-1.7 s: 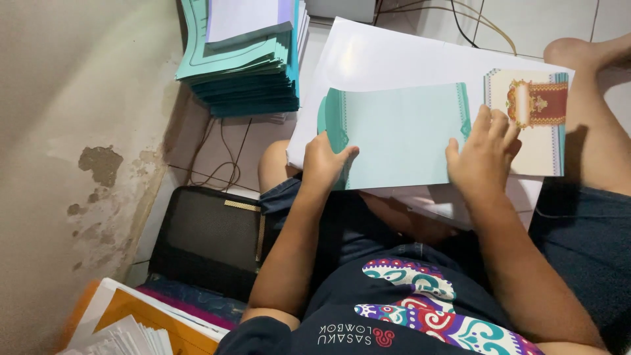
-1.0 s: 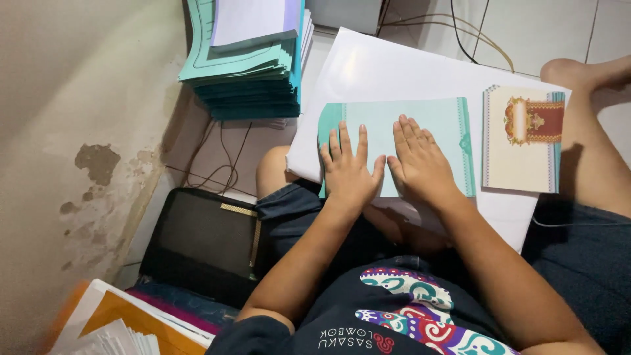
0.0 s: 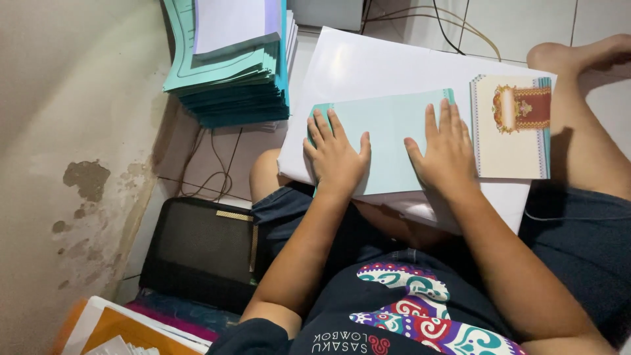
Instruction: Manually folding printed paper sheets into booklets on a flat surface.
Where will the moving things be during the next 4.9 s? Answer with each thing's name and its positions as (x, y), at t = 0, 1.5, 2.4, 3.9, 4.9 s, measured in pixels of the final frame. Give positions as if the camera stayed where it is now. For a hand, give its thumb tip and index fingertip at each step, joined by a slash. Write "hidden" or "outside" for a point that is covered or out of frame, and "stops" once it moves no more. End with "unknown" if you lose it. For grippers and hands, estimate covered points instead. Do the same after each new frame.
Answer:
folded invitation card, cream outside and mint inside: (513, 127) (473, 106) (379, 135) (390, 144) (388, 143)
left hand: (367, 135)/(330, 112) (381, 144)/(370, 123) (374, 141)/(378, 126) (339, 150)/(325, 145) (369, 128)/(342, 104)
right hand: (406, 141)/(432, 109) (503, 120)/(506, 135) (394, 169)/(390, 122) (414, 149)/(424, 121) (385, 156)/(387, 123)

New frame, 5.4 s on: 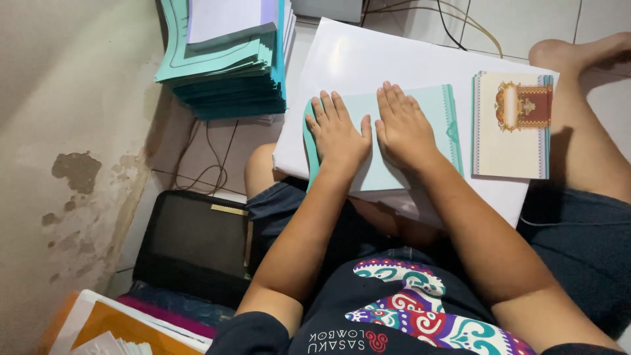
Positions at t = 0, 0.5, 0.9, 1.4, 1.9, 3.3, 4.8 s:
folded invitation card, cream outside and mint inside: (513, 125) (513, 125) (513, 125) (513, 125) (521, 128) (398, 128) (385, 141)
left hand: (369, 117)/(334, 96) (387, 144)/(365, 110) (390, 128)/(354, 100) (388, 130)/(354, 98) (387, 132)/(355, 104) (342, 153)/(327, 140) (376, 137)/(373, 111)
right hand: (377, 122)/(381, 91) (388, 131)/(396, 101) (439, 163)/(429, 153) (484, 184)/(491, 145) (512, 168)/(511, 158) (440, 147)/(456, 150) (383, 159)/(384, 123)

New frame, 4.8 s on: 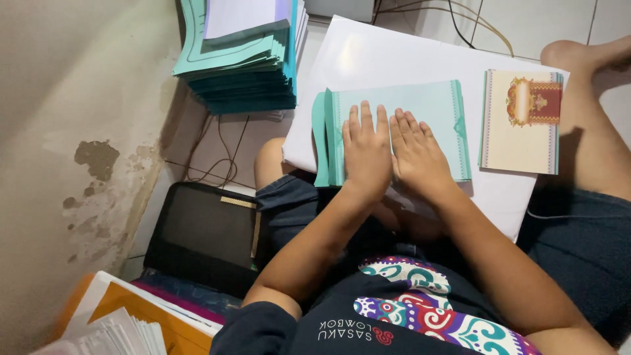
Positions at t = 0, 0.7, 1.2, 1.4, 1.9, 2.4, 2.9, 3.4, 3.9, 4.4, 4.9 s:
folded invitation card, cream outside and mint inside: (523, 122) (523, 122) (523, 122) (523, 122) (523, 122) (523, 122) (523, 122) (523, 122) (529, 119) (420, 111) (393, 119)
left hand: (384, 132)/(383, 106) (360, 118)/(338, 96) (365, 121)/(330, 101) (369, 121)/(332, 101) (373, 114)/(369, 92) (385, 120)/(388, 91) (359, 137)/(344, 110) (358, 135)/(346, 108) (356, 137)/(347, 111) (378, 135)/(388, 114) (357, 131)/(352, 106)
right hand: (390, 154)/(393, 119) (392, 136)/(393, 104) (415, 136)/(455, 106) (411, 137)/(448, 109) (388, 205)/(384, 142) (390, 194)/(389, 138) (394, 136)/(394, 107) (440, 123)/(450, 105) (511, 121)/(515, 128) (459, 125)/(453, 122) (402, 149)/(403, 142)

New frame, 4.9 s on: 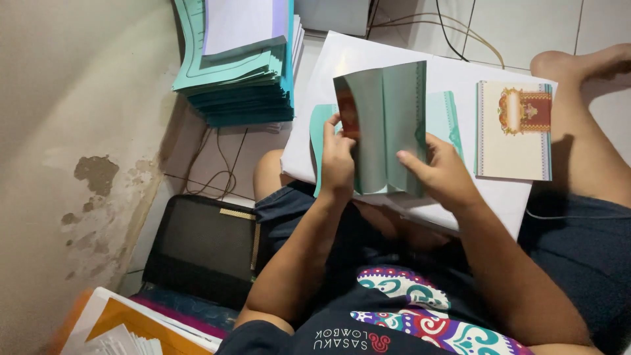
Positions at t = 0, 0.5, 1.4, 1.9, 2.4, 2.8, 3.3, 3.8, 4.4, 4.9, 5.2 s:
folded invitation card, cream outside and mint inside: (385, 128) (402, 125) (392, 140) stops
left hand: (351, 140)/(345, 115) (333, 134)/(329, 129) (336, 146)/(321, 134) (380, 145)/(369, 122) (363, 137)/(345, 111) (357, 133)/(335, 110) (371, 170)/(370, 140) (370, 114)/(353, 91) (407, 141)/(407, 115) stops
right hand: (395, 157)/(396, 150) (453, 137)/(464, 142) (439, 150)/(475, 112) (377, 156)/(386, 126) (388, 132)/(398, 102) (376, 133)/(378, 103) (393, 149)/(398, 117) (384, 147)/(380, 117) (465, 142)/(509, 117) (500, 134)/(511, 136) (500, 135)/(509, 138)

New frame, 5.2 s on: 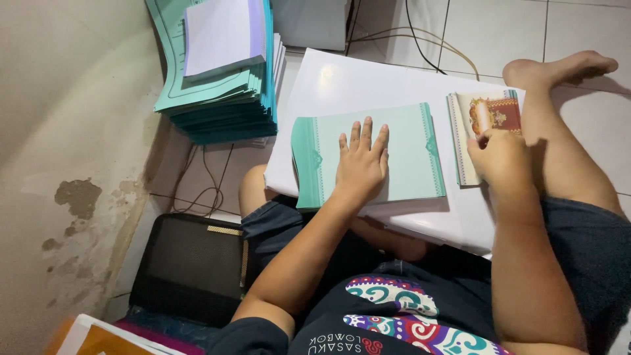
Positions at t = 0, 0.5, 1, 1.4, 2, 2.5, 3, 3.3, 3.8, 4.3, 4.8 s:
folded invitation card, cream outside and mint inside: (488, 135) (408, 124) (362, 146) (373, 139) (374, 147) (375, 146) (372, 149) stops
left hand: (386, 154)/(383, 126) (370, 157)/(370, 129) (346, 156)/(354, 136) (371, 151)/(354, 136) (318, 164)/(307, 155) (323, 163)/(308, 154) (323, 164)/(299, 147) (372, 152)/(362, 129) (357, 142)/(332, 120) (352, 133)/(323, 114) (390, 168)/(360, 130)
right hand: (473, 142)/(482, 144) (444, 134)/(438, 140) (348, 174)/(372, 130) (384, 160)/(387, 161) (429, 152)/(436, 151) (431, 148)/(438, 148) (364, 164)/(365, 134) (371, 158)/(368, 132) (363, 148)/(368, 117) (362, 144)/(367, 116) (392, 146)/(418, 119)

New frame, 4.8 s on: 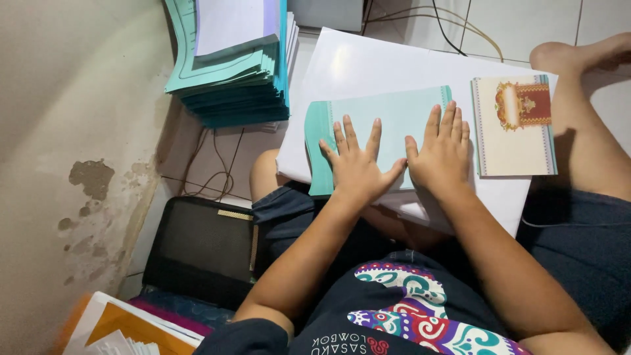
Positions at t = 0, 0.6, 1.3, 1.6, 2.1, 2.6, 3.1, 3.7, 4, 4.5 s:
folded invitation card, cream outside and mint inside: (514, 126) (506, 129) (410, 130) (370, 145) (396, 132) (388, 139) (386, 143) (381, 145) stops
left hand: (405, 161)/(375, 121) (399, 161)/(374, 125) (371, 148)/(382, 132) (369, 151)/(379, 144) (339, 141)/(316, 117) (330, 149)/(314, 134) (329, 150)/(316, 138) (373, 155)/(358, 132) (357, 147)/(336, 122) (361, 140)/(335, 117)
right hand: (408, 138)/(437, 110) (465, 137)/(493, 127) (468, 132)/(457, 140) (368, 176)/(395, 134) (442, 130)/(449, 133) (439, 139)/(449, 137) (433, 140)/(471, 97) (373, 154)/(377, 120) (370, 144)/(381, 112) (373, 145)/(381, 113)

